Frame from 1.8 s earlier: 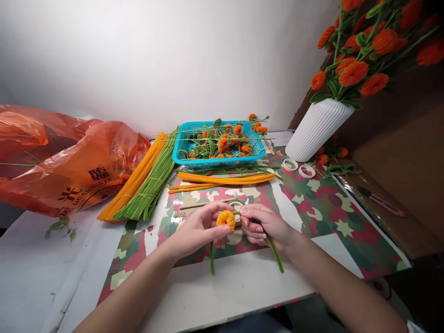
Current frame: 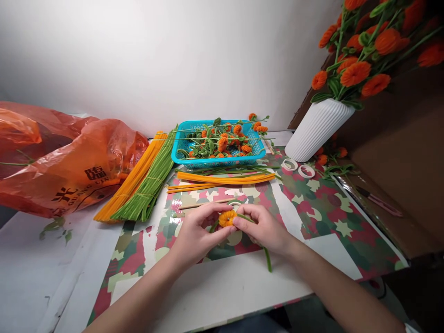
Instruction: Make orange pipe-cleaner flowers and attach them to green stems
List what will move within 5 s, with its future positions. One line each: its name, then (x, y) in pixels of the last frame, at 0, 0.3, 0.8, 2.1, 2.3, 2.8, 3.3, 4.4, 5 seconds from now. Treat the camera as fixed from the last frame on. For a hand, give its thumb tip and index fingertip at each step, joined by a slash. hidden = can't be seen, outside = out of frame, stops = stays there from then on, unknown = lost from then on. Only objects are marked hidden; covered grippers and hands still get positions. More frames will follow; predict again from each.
orange pipe-cleaner flower with green stem: (228, 218) (229, 216) (234, 227) (234, 220) (232, 222) (234, 217) (226, 215) (230, 208) (233, 212)
left hand: (235, 228)/(233, 210) (234, 221)/(232, 213) (234, 225)/(235, 221) (234, 216)/(234, 219) (232, 216)/(232, 221) (232, 212)/(232, 215) (223, 212)/(223, 207) (225, 207)/(225, 205) (230, 212)/(228, 207)
right hand: (232, 218)/(240, 227) (231, 218)/(231, 221) (236, 221)/(245, 228) (235, 218)/(234, 219) (236, 219)/(234, 221) (233, 215)/(232, 211) (242, 210)/(246, 213) (238, 206)/(240, 212) (236, 214)/(246, 207)

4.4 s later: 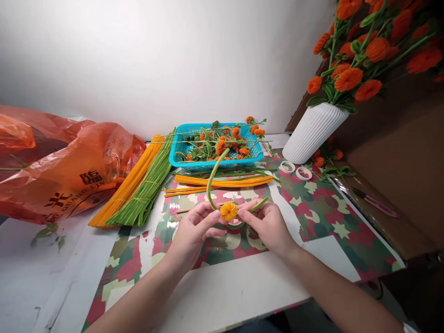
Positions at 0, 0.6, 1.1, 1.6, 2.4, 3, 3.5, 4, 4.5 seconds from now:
orange pipe-cleaner flower with green stem: (228, 212) (232, 215) (228, 220) (228, 213) (232, 216) (230, 217) (227, 223) (224, 225) (227, 218)
left hand: (223, 210)/(223, 209) (229, 216)/(227, 210) (220, 213)/(221, 210) (220, 214)/(218, 208) (222, 210)/(229, 210) (221, 209)/(224, 212) (221, 212)/(225, 219) (228, 225)/(237, 215) (223, 219)/(231, 208)
right hand: (236, 209)/(238, 215) (234, 218)/(245, 210) (243, 228)/(238, 232) (238, 216)/(239, 212) (241, 214)/(242, 212) (239, 217)/(243, 212) (242, 220)/(239, 224) (236, 229)/(231, 233) (239, 231)/(231, 235)

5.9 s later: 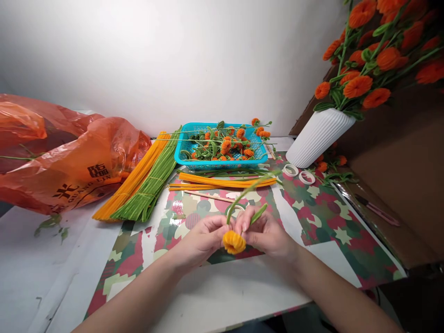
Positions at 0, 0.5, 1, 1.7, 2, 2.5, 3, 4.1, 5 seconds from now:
orange pipe-cleaner flower with green stem: (234, 242) (233, 251) (227, 230) (219, 227) (223, 232) (223, 240) (226, 241) (228, 221) (236, 225)
left hand: (233, 226)/(231, 237) (237, 231)/(233, 242) (237, 228)/(244, 235) (224, 214)/(219, 225) (226, 215)/(220, 230) (233, 217)/(223, 241) (236, 218)/(220, 244) (235, 227)/(235, 219) (236, 237)/(234, 218)
right hand: (243, 239)/(246, 233) (238, 246)/(240, 230) (232, 230)/(235, 229) (236, 231)/(235, 235) (229, 251)/(216, 257) (234, 234)/(231, 246) (227, 243)/(230, 251) (235, 225)/(245, 239) (240, 219)/(242, 233)

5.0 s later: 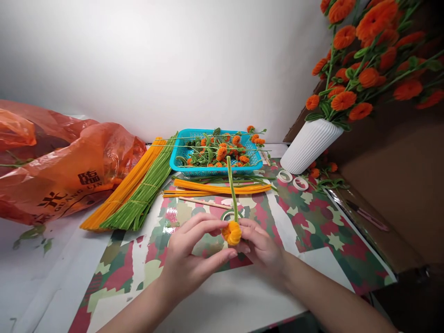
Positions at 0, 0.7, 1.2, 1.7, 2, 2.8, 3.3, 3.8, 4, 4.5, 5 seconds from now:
orange pipe-cleaner flower with green stem: (232, 233) (230, 230) (227, 235) (230, 235) (224, 222) (226, 225) (227, 229) (229, 230) (225, 229) (223, 232) (226, 233)
left hand: (231, 247)/(229, 226) (233, 238)/(231, 229) (234, 242)/(232, 233) (232, 237)/(228, 235) (225, 229)/(219, 227) (222, 231)/(224, 234) (222, 233)/(227, 233) (227, 229)/(226, 224) (226, 226)/(222, 227) (223, 222)/(220, 232) (225, 227)/(225, 237)
right hand: (235, 228)/(237, 241) (235, 233)/(236, 248) (231, 238)/(233, 252) (232, 231)/(234, 240) (227, 235)/(235, 226) (228, 230)/(225, 225) (234, 230)/(227, 229) (236, 229)/(226, 228) (222, 250)/(219, 228) (230, 232)/(226, 240) (225, 238)/(229, 244)

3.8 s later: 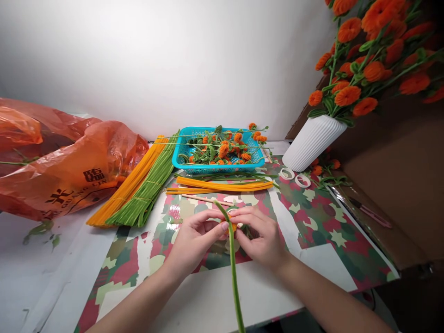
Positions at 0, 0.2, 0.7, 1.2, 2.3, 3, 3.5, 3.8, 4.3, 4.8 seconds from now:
orange pipe-cleaner flower with green stem: (232, 226) (228, 225) (226, 227) (228, 229) (226, 220) (229, 216) (230, 217) (229, 225) (227, 218) (227, 221)
left hand: (230, 224)/(229, 220) (229, 222)/(225, 223) (225, 218)/(223, 228) (228, 223)/(228, 233) (220, 214)/(230, 225) (227, 217)/(223, 235) (226, 225)/(226, 236) (228, 220)/(225, 228) (223, 228)/(226, 239) (226, 212)/(217, 226)
right hand: (238, 225)/(229, 224) (225, 245)/(221, 224) (232, 228)/(229, 235) (228, 233)/(231, 239) (236, 221)/(231, 223) (238, 221)/(238, 224) (237, 218)/(251, 220) (242, 220)/(235, 223) (233, 217)/(233, 226) (245, 207)/(243, 213)

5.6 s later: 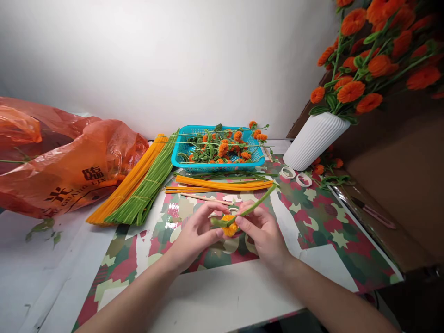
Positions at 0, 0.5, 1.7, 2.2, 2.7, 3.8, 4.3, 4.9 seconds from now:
orange pipe-cleaner flower with green stem: (230, 227) (227, 229) (230, 229) (229, 231) (229, 228) (223, 234) (224, 218) (231, 223)
left hand: (228, 224)/(228, 214) (226, 220)/(227, 227) (224, 223)/(230, 227) (225, 224)/(229, 229) (225, 223)/(229, 224) (227, 216)/(228, 226) (217, 222)/(224, 221) (228, 217)/(226, 220)
right hand: (237, 217)/(237, 218) (234, 223)/(232, 226) (234, 224)/(237, 233) (230, 230)/(236, 239) (236, 230)/(227, 235) (238, 234)/(229, 244) (231, 228)/(235, 228) (242, 227)/(236, 237)

